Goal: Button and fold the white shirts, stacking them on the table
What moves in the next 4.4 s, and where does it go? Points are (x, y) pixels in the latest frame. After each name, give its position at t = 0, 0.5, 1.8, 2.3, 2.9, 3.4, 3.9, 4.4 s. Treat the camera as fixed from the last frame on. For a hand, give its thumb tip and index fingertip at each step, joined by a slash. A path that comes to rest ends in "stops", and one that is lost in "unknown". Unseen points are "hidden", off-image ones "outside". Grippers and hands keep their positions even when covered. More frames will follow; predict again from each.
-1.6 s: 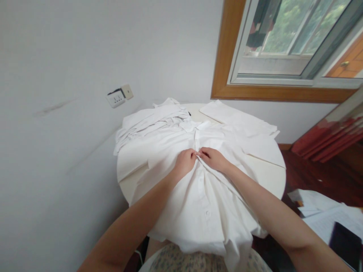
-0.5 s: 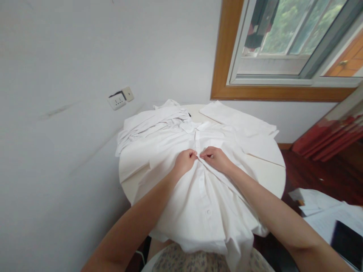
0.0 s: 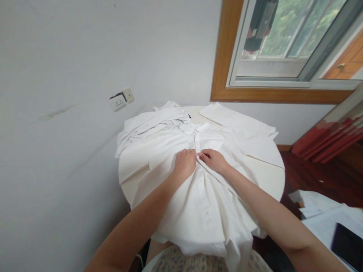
left hand: (195, 155)/(195, 157) (194, 156)/(194, 158) (194, 156)/(196, 161) (195, 155)/(196, 160) (197, 157)/(197, 160) (194, 156)/(195, 157) (194, 158)/(193, 149) (194, 153)/(193, 144)
right hand: (201, 155)/(201, 161) (201, 158)/(200, 161) (199, 156)/(200, 162) (200, 154)/(200, 159) (199, 153)/(200, 160) (204, 153)/(202, 157) (208, 157)/(210, 146) (208, 152)/(210, 141)

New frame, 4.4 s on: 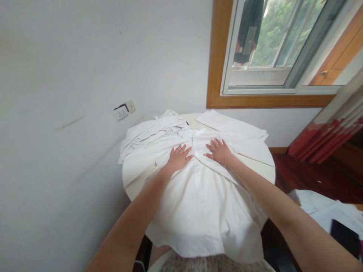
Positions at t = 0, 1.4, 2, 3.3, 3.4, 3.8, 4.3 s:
left hand: (192, 156)/(191, 148) (196, 161)/(192, 151) (198, 168)/(197, 170) (201, 173)/(197, 174) stops
right hand: (205, 155)/(207, 145) (208, 154)/(208, 155) (215, 165)/(217, 165) (201, 168)/(201, 171) (201, 169)/(200, 172) stops

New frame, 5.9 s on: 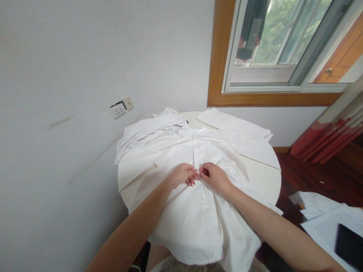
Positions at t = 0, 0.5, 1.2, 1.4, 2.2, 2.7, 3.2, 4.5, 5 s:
left hand: (202, 171)/(197, 177) (200, 171)/(197, 176) (198, 173)/(197, 175) (198, 173)/(196, 175) (200, 173)/(196, 175) (200, 172)/(196, 176) (197, 173)/(196, 176) (193, 166)/(192, 168) (190, 168)/(188, 157)
right hand: (201, 174)/(202, 174) (204, 176)/(202, 178) (203, 173)/(202, 178) (202, 173)/(202, 177) (203, 173)/(201, 174) (198, 172)/(200, 176) (199, 170)/(204, 176) (200, 167)/(202, 176) (212, 166)/(214, 153)

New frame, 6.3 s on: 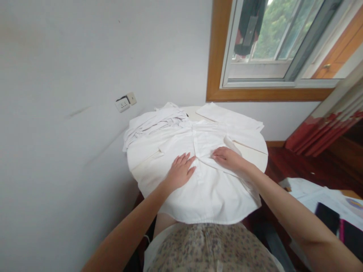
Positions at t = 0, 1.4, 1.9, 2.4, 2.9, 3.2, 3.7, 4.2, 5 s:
left hand: (194, 168)/(195, 158) (199, 179)/(195, 185) (197, 180)/(196, 184) (196, 181)/(195, 185) (196, 179)/(196, 185) (197, 179)/(196, 185) (196, 180)/(196, 186) stops
right hand: (214, 158)/(211, 160) (210, 184)/(207, 181) (204, 178)/(201, 180) (202, 180)/(201, 180) (203, 183)/(201, 182) stops

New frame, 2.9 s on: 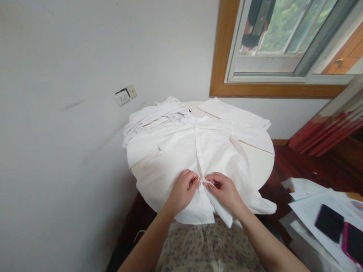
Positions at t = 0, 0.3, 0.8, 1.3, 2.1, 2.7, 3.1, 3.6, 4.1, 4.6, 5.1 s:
right hand: (206, 184)/(203, 183) (206, 184)/(203, 183) (206, 182)/(203, 185) (204, 183)/(203, 184) (203, 183)/(202, 183) (200, 179)/(202, 185) (202, 180)/(202, 185) stops

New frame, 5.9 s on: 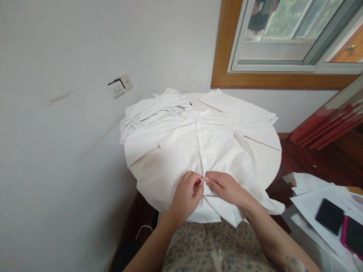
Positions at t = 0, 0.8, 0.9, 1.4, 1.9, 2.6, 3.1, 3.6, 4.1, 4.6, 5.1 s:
white button-up shirt: (202, 154) (202, 155) (202, 155) (203, 157) (202, 164) (204, 170) (206, 170) (206, 169) (205, 168) stops
left hand: (200, 183)/(202, 186) (200, 185)/(201, 187) (200, 186)/(201, 188) (201, 196)/(203, 187) (202, 175)/(203, 172) (210, 185)/(210, 161) (199, 155)/(199, 145) (192, 161)/(188, 147) (179, 156)/(177, 145) (172, 149)/(175, 143) (187, 135)/(187, 128)
right hand: (206, 180)/(211, 188) (207, 180)/(211, 187) (207, 180)/(211, 188) (212, 180)/(209, 186) (224, 154)/(218, 153) (220, 163)/(217, 149) (216, 151)/(215, 141) (214, 157)/(215, 144) (202, 147)/(199, 139) (199, 153)/(196, 141) (199, 152)/(198, 139)

